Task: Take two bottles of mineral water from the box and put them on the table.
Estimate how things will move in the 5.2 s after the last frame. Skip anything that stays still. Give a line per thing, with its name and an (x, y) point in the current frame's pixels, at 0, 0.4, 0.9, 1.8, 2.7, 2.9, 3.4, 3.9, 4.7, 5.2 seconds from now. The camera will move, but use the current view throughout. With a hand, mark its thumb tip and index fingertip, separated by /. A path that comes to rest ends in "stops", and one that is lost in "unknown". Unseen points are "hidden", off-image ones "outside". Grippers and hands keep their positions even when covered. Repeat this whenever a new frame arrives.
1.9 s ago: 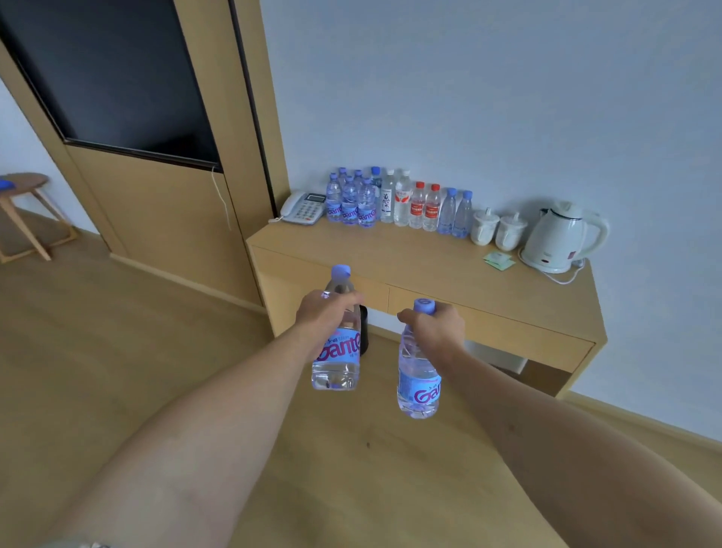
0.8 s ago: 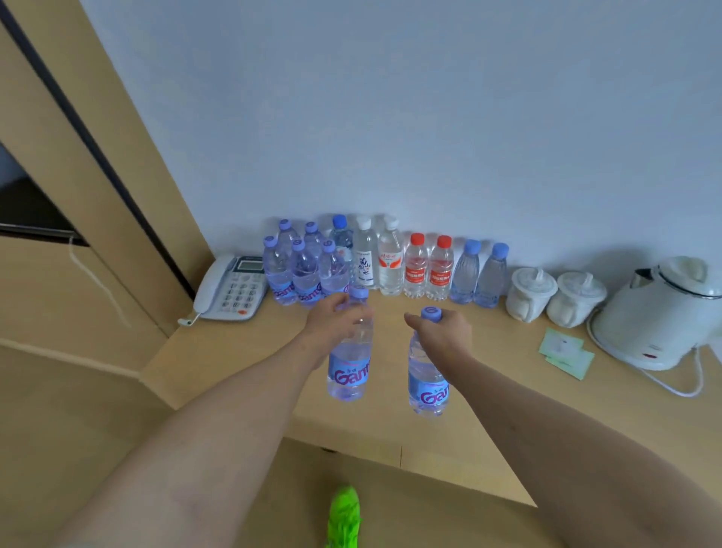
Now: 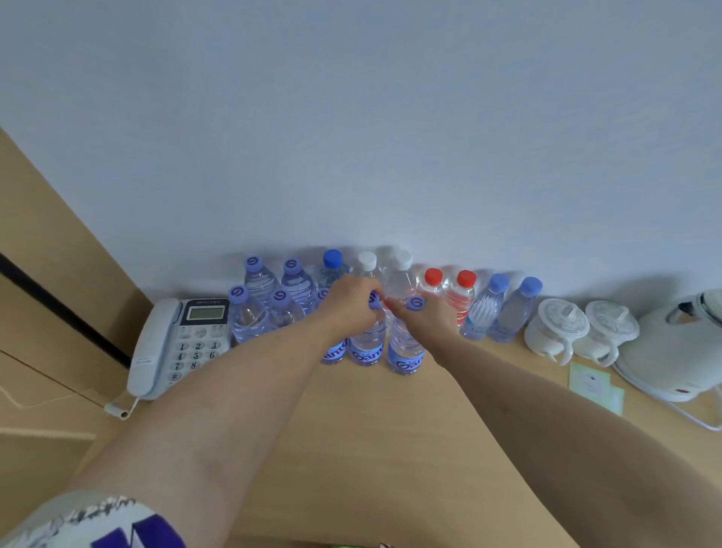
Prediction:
Ganten water bottle: (368, 336) (370, 335) (368, 338) (386, 311) hidden hidden hidden hidden hidden hidden
Ganten water bottle: (407, 339) (406, 335) (405, 337) (424, 312) hidden hidden hidden hidden hidden hidden
left hand: (379, 313)/(379, 303) (376, 309)/(378, 298) (376, 310)/(375, 301) (717, 422)/outside unknown
right hand: (387, 299)/(415, 317) (389, 303)/(415, 309) (388, 302)/(419, 305) outside unknown

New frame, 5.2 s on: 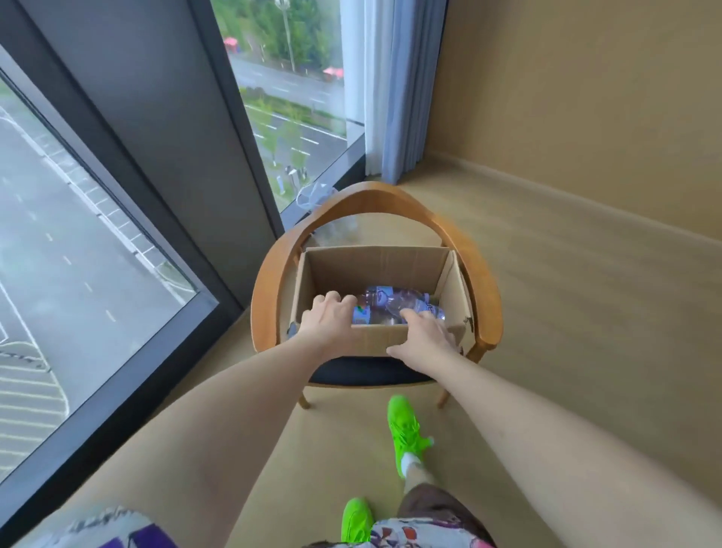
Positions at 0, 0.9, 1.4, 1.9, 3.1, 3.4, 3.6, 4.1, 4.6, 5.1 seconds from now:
Ganten water bottle: hidden (340, 324) (338, 327) (356, 299) (16, 449) outside outside hidden hidden hidden
Ganten water bottle: (415, 305) (415, 305) (412, 309) (391, 288) (116, 313) outside outside hidden hidden hidden
left hand: (359, 328)/(352, 301) (373, 328)/(373, 322) (357, 341)/(366, 333) (355, 309)/(357, 306) outside outside unknown
right hand: (387, 347)/(403, 314) (408, 327)/(406, 302) (406, 323)/(403, 303) (397, 304)/(390, 284) (52, 328)/(59, 284) outside outside unknown

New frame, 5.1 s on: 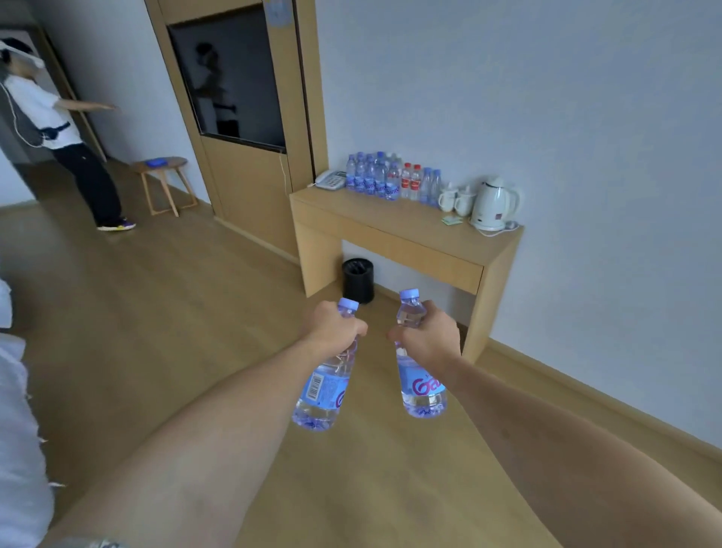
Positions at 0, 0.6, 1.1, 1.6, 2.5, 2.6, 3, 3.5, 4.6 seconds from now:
Ganten water bottle: (329, 371) (352, 267) (348, 217) (365, 197) (400, 184) (400, 183) (400, 178) (402, 179) hidden
Ganten water bottle: (419, 358) (401, 259) (385, 209) (397, 191) (412, 178) stops
left hand: (362, 332)/(354, 334) (375, 244)/(369, 248) (369, 198)/(363, 202) (386, 181)/(379, 185) (414, 176)/(409, 179) (413, 175)/(407, 179) (407, 178)/(406, 175) (405, 173)/(411, 174) (433, 165)/(439, 164)
right hand: (394, 333)/(406, 318) (382, 242)/(399, 245) (374, 195)/(388, 205) (395, 175)/(398, 189) (416, 173)/(420, 178) (416, 172)/(421, 176) (415, 174)/(420, 179) (415, 174)/(419, 176) (438, 176)/(452, 174)

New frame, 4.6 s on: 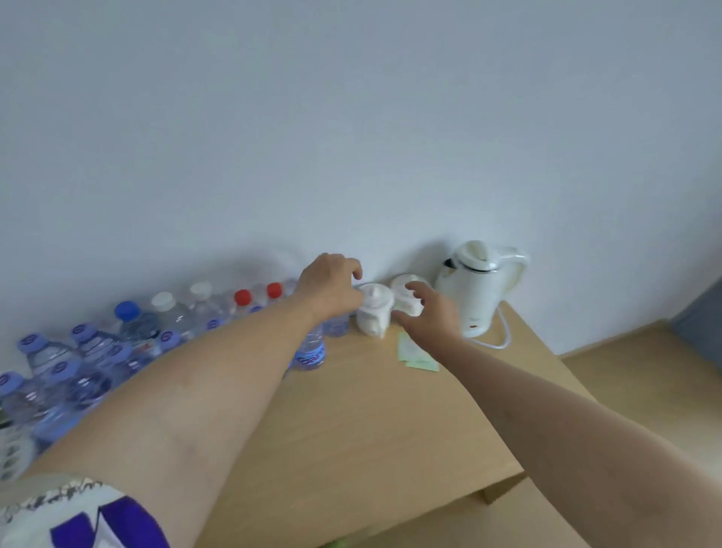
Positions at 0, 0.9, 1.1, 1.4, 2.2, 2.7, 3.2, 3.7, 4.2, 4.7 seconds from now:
left hand: (355, 292)/(359, 281) outside outside outside unknown
right hand: (392, 314)/(405, 288) outside outside outside unknown

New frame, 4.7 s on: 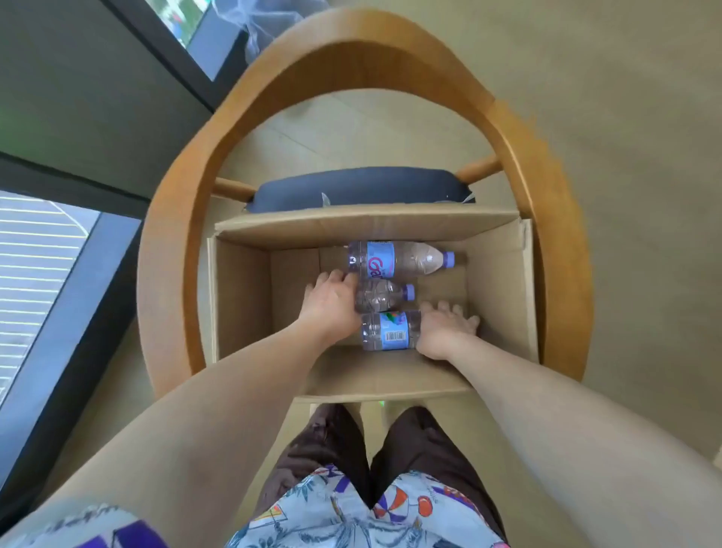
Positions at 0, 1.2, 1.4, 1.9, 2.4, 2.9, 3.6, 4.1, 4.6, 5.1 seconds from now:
Ganten water bottle: (367, 295) (322, 290) (278, 282) hidden hidden hidden hidden hidden hidden hidden
Ganten water bottle: (404, 331) (379, 298) (352, 266) outside hidden hidden hidden hidden outside outside
left hand: (357, 314)/(352, 282) (318, 329)/(297, 285) (304, 314)/(267, 270) unknown
right hand: (422, 340)/(424, 311) (387, 319)/(391, 273) (350, 287)/(360, 223) unknown

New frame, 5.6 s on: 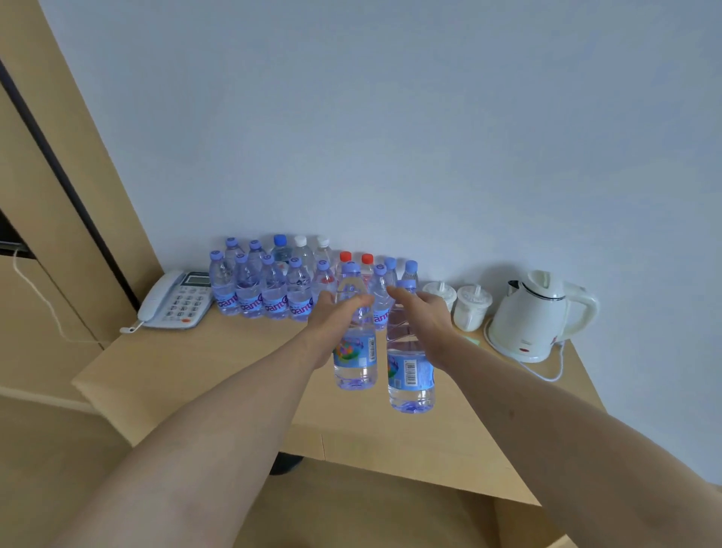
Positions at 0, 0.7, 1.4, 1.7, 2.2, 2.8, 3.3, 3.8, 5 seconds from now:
Ganten water bottle: (354, 331) (368, 326) (379, 319) (377, 319) (373, 324) (297, 324) (216, 310) (207, 303) (199, 298)
Ganten water bottle: (410, 351) (401, 327) (406, 302) (405, 301) stops
left hand: (371, 294)/(346, 298) (389, 322)/(384, 301) (392, 323)/(389, 301) (390, 324)/(389, 302) (388, 330)/(380, 312) (318, 314)/(300, 314) (241, 296)/(221, 298) (214, 296)/(214, 287) (208, 293)/(205, 280)
right hand: (387, 290)/(391, 305) (389, 297)/(408, 305) (398, 273)/(412, 284) (396, 272)/(410, 283) (405, 295)/(418, 298) (331, 298)/(338, 302) (250, 293)/(257, 298) (227, 290)/(234, 299) (227, 281)/(233, 286)

